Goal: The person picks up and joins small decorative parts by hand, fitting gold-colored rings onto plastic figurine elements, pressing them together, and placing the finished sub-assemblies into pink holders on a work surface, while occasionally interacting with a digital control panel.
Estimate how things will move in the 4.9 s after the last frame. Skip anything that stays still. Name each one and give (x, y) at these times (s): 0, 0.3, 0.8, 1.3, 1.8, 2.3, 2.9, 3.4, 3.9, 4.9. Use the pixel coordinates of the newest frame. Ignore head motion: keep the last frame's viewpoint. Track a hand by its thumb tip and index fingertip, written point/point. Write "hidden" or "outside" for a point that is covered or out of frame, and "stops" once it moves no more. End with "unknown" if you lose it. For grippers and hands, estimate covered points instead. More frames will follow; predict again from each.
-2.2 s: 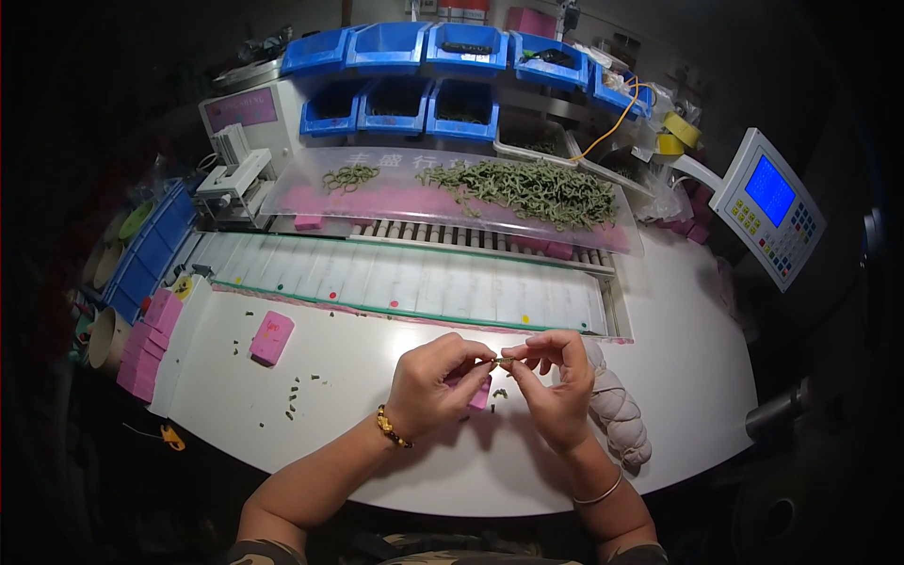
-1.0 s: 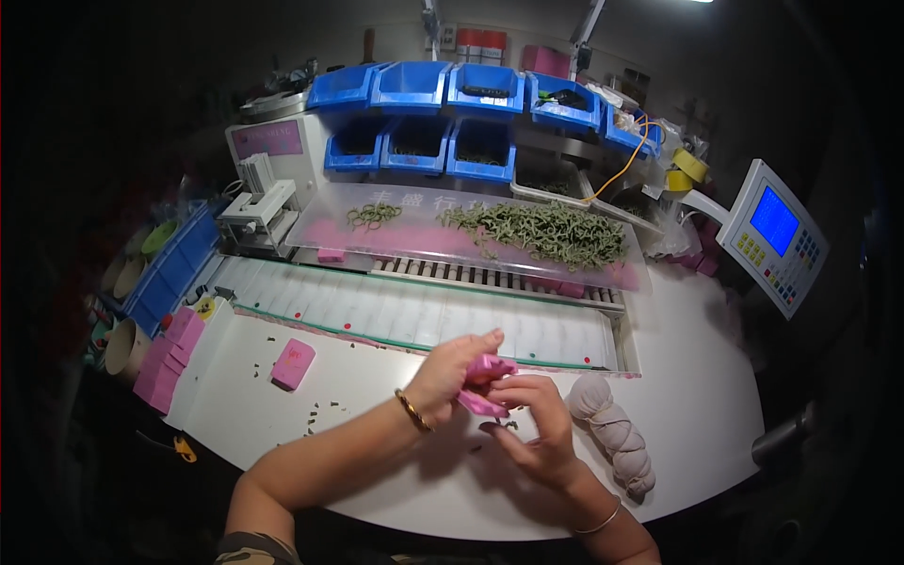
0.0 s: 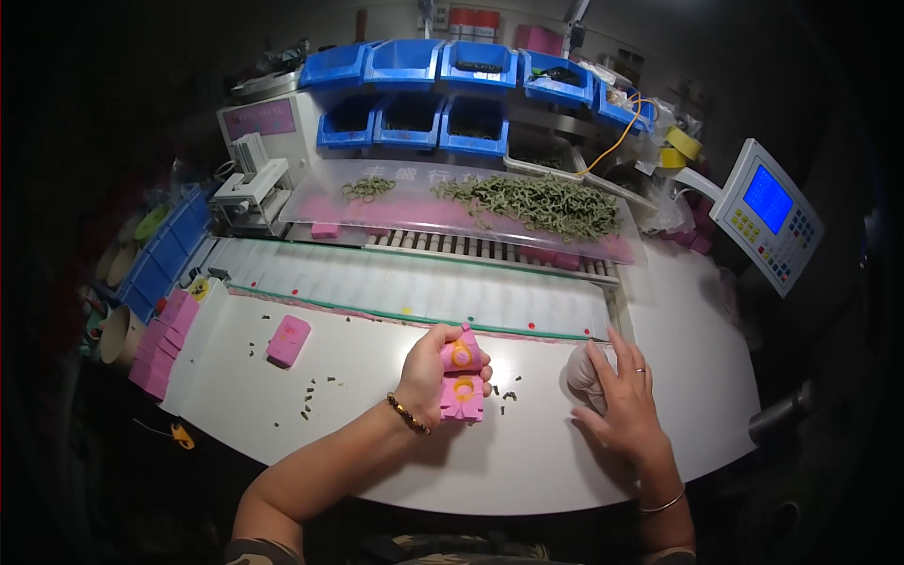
pink rubber mold: (462, 376) (487, 392) (492, 391) (464, 393) (418, 403) (380, 358) (438, 376) (464, 432) (352, 272) (247, 244)
tied gray cloth pouch: (596, 387) (616, 367) (556, 378) (537, 421) (524, 425) (545, 407) (602, 403) stops
left hand: (460, 327)/(477, 351) (477, 344)/(492, 365) (468, 330)/(488, 341) (450, 342)/(473, 354) (417, 339)/(436, 355) (393, 316)/(417, 330) (455, 366)/(460, 349) (460, 459)/(488, 409) (369, 289)/(352, 273) (291, 366)/(281, 326)
right hand: (592, 399)/(592, 347) (616, 383)/(626, 325) (548, 409)/(525, 374) (513, 441)/(480, 415) (519, 451)/(480, 426) (542, 422)/(517, 394) (484, 389)/(488, 361) (519, 424)/(507, 393) (613, 358)/(618, 324) (731, 292)/(737, 282)

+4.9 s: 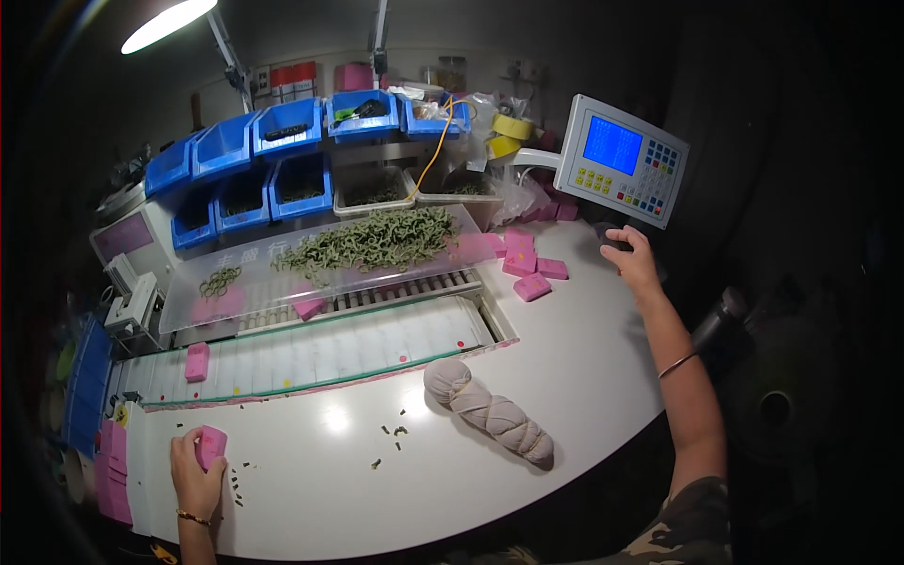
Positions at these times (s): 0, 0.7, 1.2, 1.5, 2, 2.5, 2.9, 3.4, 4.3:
pink rubber mold: (210, 448) (363, 413) (343, 422) (332, 399) (339, 454) (338, 451) (336, 446) (353, 473) (346, 450)
small green wax ring: hidden hidden hidden (369, 389) (358, 414) (349, 438) (344, 455) (362, 396) (371, 411)
left hand: (218, 465)/(196, 431) (378, 442)/(346, 377) (376, 445)/(353, 372) (359, 427)/(325, 382) (338, 401)/(356, 404) (331, 403)/(340, 406) (317, 404)/(325, 399) (362, 411)/(384, 415) (358, 423)/(355, 416)
right hand: (602, 248)/(607, 235) (412, 439)/(401, 364) (379, 431)/(356, 391) (387, 387)/(372, 345) (361, 451)/(340, 392) (363, 437)/(355, 422) (362, 456)/(354, 451) (387, 408)/(391, 404) (389, 435)/(386, 414)

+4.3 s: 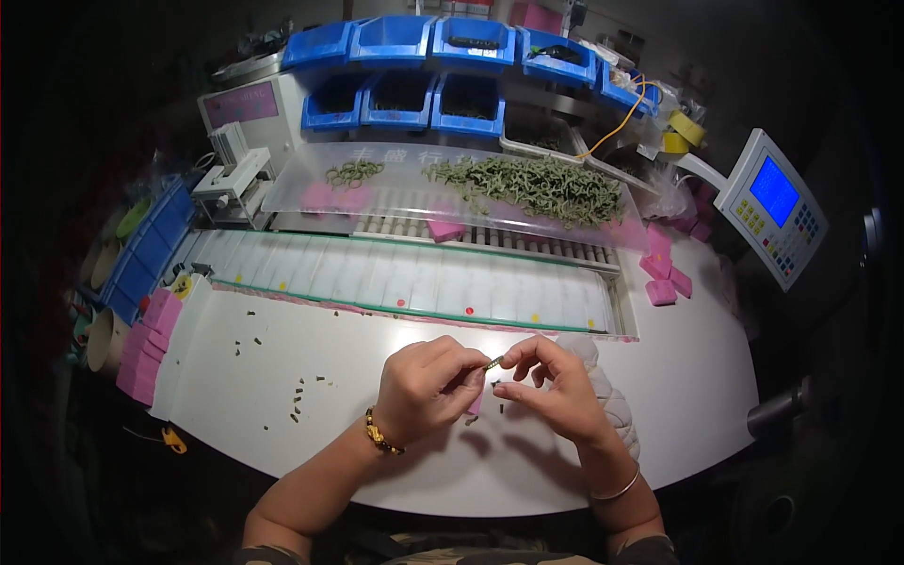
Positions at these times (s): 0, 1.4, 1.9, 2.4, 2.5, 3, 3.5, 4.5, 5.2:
pink rubber mold: (475, 404) (454, 420) (452, 421) (427, 206) (439, 198) (494, 336) (495, 352) (475, 396) (470, 392)
tied gray cloth pouch: (607, 397) (607, 397) (607, 397) (607, 397) (607, 397) (607, 397) (607, 397) (593, 382) (546, 414)
small green wax ring: (494, 363) (490, 347) (488, 351) (420, 120) (407, 80) hidden hidden hidden hidden
left hand: (478, 372)/(480, 365) (479, 363)/(480, 372) (481, 368)/(478, 375) (440, 174)/(443, 186) (467, 146)/(468, 160) (471, 293)/(502, 307) (481, 297)/(497, 312) (472, 332)/(486, 361) (473, 353)/(475, 348)
right hand: (500, 393)/(505, 371) (524, 344)/(501, 351) (519, 348)/(499, 352) (534, 339)/(521, 337) (533, 342)/(523, 337) (521, 349)/(507, 321) (511, 366)/(502, 329) (591, 387)/(588, 332) (524, 434)/(496, 397)

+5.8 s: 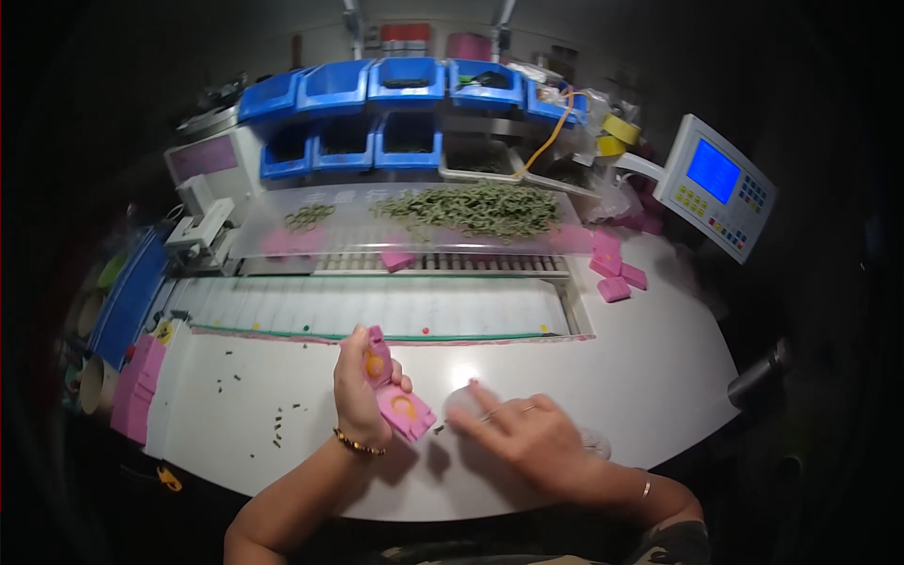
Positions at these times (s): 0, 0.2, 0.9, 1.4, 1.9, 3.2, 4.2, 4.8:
pink rubber mold: (391, 388) (351, 359) (375, 401) (370, 362) (280, 284) (273, 270) stops
tied gray cloth pouch: (516, 424) (560, 399) (571, 402) stops
left hand: (355, 328)/(377, 346) (338, 314)/(374, 333) (451, 402)/(438, 376) (418, 379)/(403, 354) (282, 302)/(274, 289) unknown
right hand: (500, 435)/(465, 405) (541, 407)/(519, 372) (457, 409)/(471, 379) (474, 391)/(481, 354) (645, 292)/(653, 263) (717, 250)/(714, 245) (709, 250)/(705, 240) (699, 237)/(702, 223)

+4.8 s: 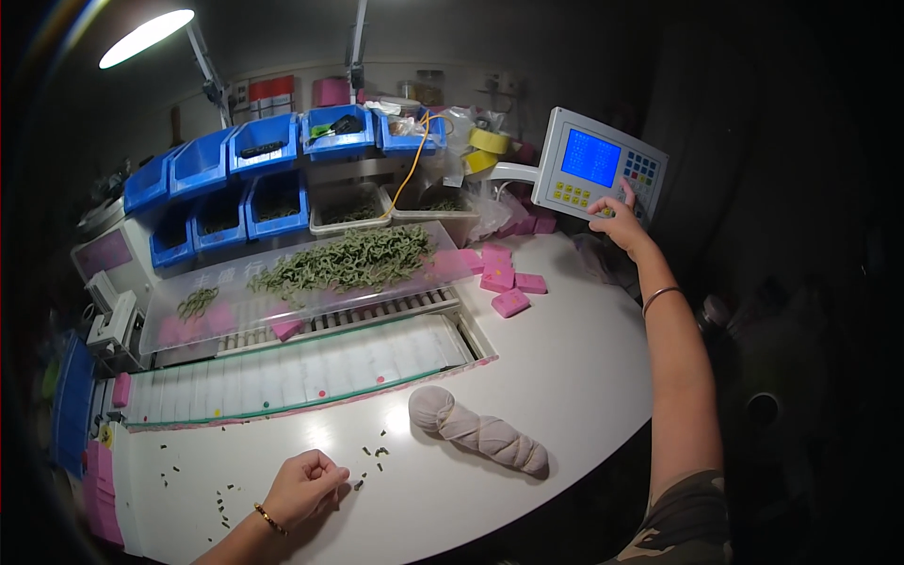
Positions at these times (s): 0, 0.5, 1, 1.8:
right hand: (592, 227)/(593, 212) (608, 220)/(607, 213) (519, 333)/(534, 296) (529, 295)/(526, 279)

